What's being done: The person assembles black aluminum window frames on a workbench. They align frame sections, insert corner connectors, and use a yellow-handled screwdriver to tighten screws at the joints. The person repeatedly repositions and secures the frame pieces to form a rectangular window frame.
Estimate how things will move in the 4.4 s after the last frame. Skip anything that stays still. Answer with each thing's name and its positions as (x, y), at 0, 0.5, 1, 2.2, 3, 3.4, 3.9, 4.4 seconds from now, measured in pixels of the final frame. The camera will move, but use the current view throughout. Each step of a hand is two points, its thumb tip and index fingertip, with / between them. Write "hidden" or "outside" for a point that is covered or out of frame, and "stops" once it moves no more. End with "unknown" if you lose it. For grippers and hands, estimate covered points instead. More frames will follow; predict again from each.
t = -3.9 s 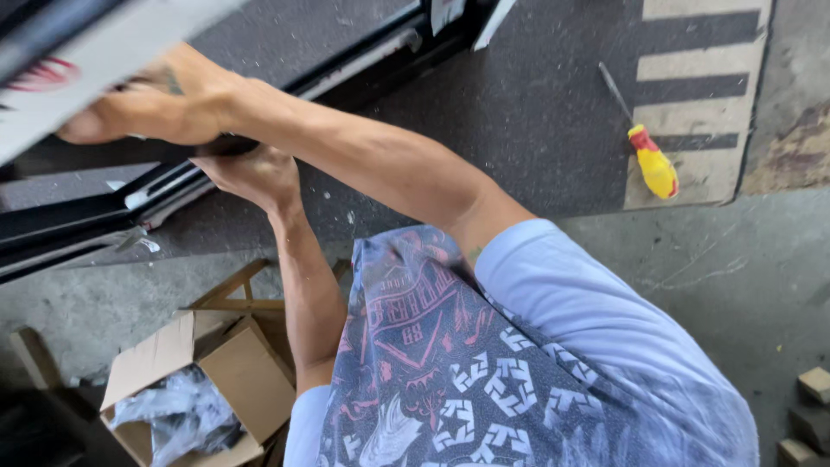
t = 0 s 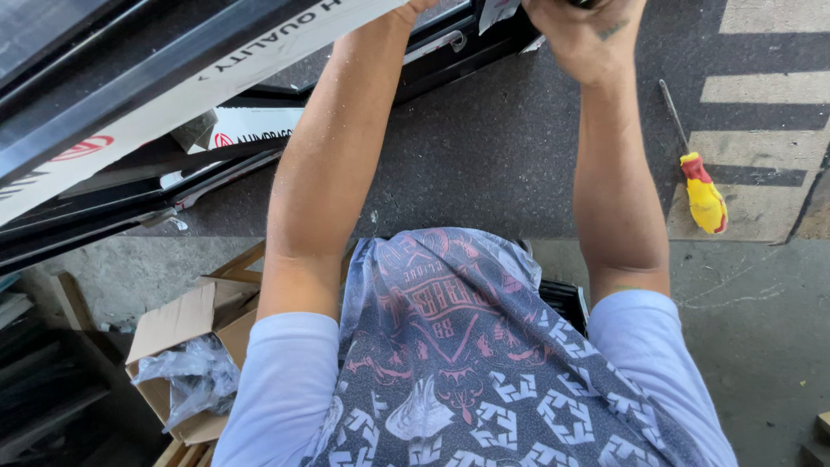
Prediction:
black aluminum window sash: (143, 156) (143, 156) (143, 156) (196, 169) (207, 155) (202, 181) (220, 155) (128, 217)
right hand: (526, 1)/(530, 6) (497, 25)/outside (529, 44)/outside (241, 86)/(251, 91) (222, 14)/(232, 45) (225, 20)/(227, 38) (240, 14)/(229, 28) (225, 77)/(210, 69)

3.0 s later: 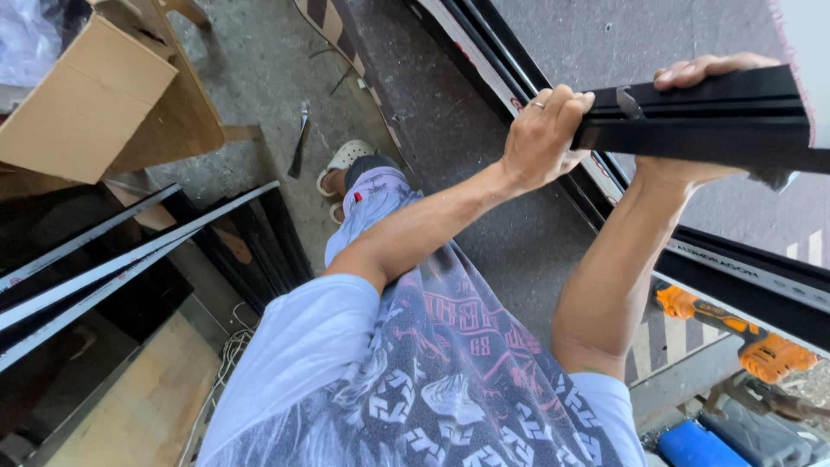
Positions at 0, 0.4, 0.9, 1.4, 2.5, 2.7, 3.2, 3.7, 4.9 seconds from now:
black aluminum window sash: (694, 123) (675, 120) (681, 126) (732, 101) (725, 150) (730, 156) (724, 160) (697, 121) (672, 108)
left hand: (587, 148)/(588, 99) (553, 170)/(549, 104) (578, 151)/(567, 109) (735, 170)/(714, 61) (753, 167)/(785, 112) (748, 180)/(824, 140) (720, 169)/(817, 149) (730, 178)/outside (687, 148)/(716, 105)
right hand: (781, 131)/(718, 80) (779, 137)/(725, 76) (767, 136)/(732, 80) (724, 110)/(698, 40) (629, 121)/(603, 96) (614, 83)/(602, 68) (632, 59)/(629, 47) (571, 71)/(566, 61) (566, 48)/(572, 35)

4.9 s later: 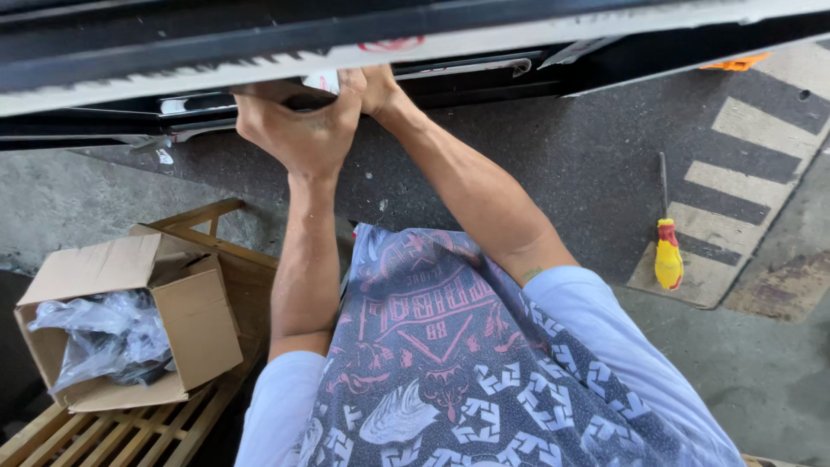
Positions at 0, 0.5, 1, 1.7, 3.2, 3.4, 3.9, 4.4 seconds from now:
black aluminum window sash: (279, 93) (237, 49) (268, 42) (242, 57) (244, 13) (239, 18) (244, 8) (189, 30)
left hand: (344, 64)/(282, 50) (329, 42)/(265, 31) (352, 38)/(292, 27) (259, 42)/(298, 1) outside (316, 14)/outside outside (92, 14)/outside
right hand: (324, 68)/(318, 57) (517, 113)/(535, 114) (619, 112)/(638, 105) (581, 81)/(595, 77) (597, 85)/(603, 65) (600, 86)/(611, 55) (598, 92)/(611, 65) (587, 92)/(602, 58)

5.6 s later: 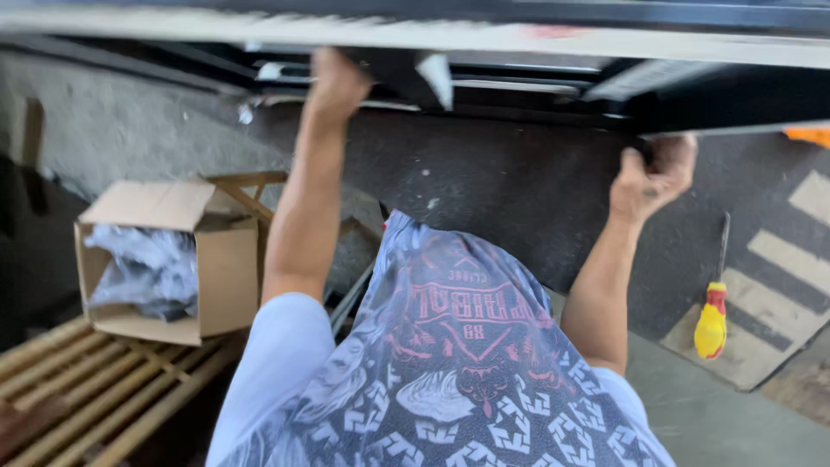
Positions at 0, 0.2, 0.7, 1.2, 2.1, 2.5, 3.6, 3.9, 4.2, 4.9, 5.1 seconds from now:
yellow-handled screwdriver: (715, 301) (715, 301) (715, 301) (715, 301) (715, 301) (715, 301) (715, 301) (715, 301) (715, 301) (483, 206) (396, 197)
black aluminum window sash: (376, 75) (462, 61) (416, 45) (472, 58) (250, 96) (216, 122) (388, 84) stops
left hand: (357, 51)/(349, 40) (415, 41)/(431, 25) (425, 73)/(433, 57) (437, 74)/(431, 45) (361, 144)/(298, 110) (382, 161)/(342, 121) (378, 188)/(363, 168) (372, 192)/(362, 171) (367, 190)/(367, 176) (345, 224)/(349, 195) (282, 212)/(272, 189)
right hand: (635, 150)/(666, 122) (626, 145)/(657, 136) (487, 107)/(510, 64) (476, 87)/(530, 68) (558, 96)/(589, 66) (558, 88)/(598, 50) (609, 100)/(656, 70) (679, 180)/(696, 171) (718, 202)/(749, 185) (372, 196)/(376, 188) (357, 163)/(365, 132)

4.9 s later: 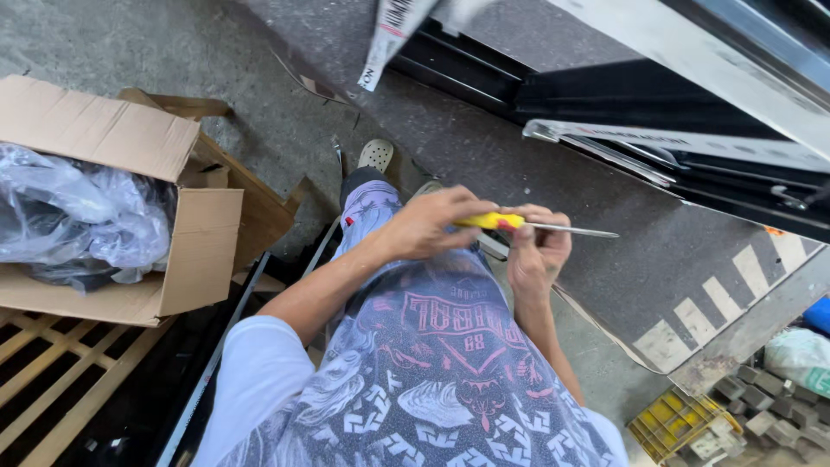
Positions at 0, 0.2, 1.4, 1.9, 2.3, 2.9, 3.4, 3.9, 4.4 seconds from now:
yellow-handled screwdriver: (508, 223) (434, 181) hidden hidden hidden hidden hidden hidden hidden
left hand: (476, 238)/(491, 209) (399, 192)/(401, 160) (454, 117)/(460, 112) (464, 123)/(474, 92) (478, 114)/(490, 85) (494, 109)/(504, 82) (485, 106)/(494, 82) (500, 98)/(508, 76) (482, 97)/(490, 81)
right hand: (524, 225)/(533, 220) (532, 190)/(563, 167) (600, 139)/(667, 87) (606, 152)/(678, 115) (602, 151)/(671, 117) (602, 151)/(664, 118) (614, 142)/(676, 111) (607, 140)/(664, 108) (582, 156)/(627, 121)

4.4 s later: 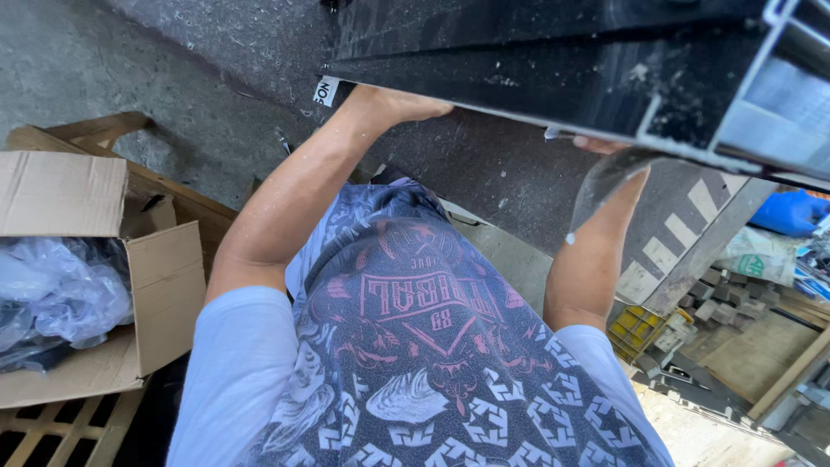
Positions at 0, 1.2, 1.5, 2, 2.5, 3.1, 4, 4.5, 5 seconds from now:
yellow-handled screwdriver: hidden (492, 67) (498, 65) (493, 67) (494, 59) (444, 123) (404, 127) (450, 117) (384, 137)
black aluminum window sash: hidden (659, 114) (668, 116) (671, 124) (661, 119) (653, 141) hidden hidden hidden
left hand: (461, 71)/(467, 50) (463, 58)/(454, 52) (471, 63)/(461, 54) (474, 63)/(475, 47) (464, 51)/(459, 49) (401, 143)/(402, 126) (391, 141)/(387, 121) (389, 147)/(383, 123) (388, 140)/(386, 126)
right hand: (579, 125)/(624, 83) (582, 139)/(607, 102) (583, 137)/(607, 101) (580, 130)/(597, 106) (587, 126)/(607, 103) (602, 109)/(681, 103) (621, 126)/(639, 120) (612, 137)/(641, 124) (601, 118)/(671, 118)

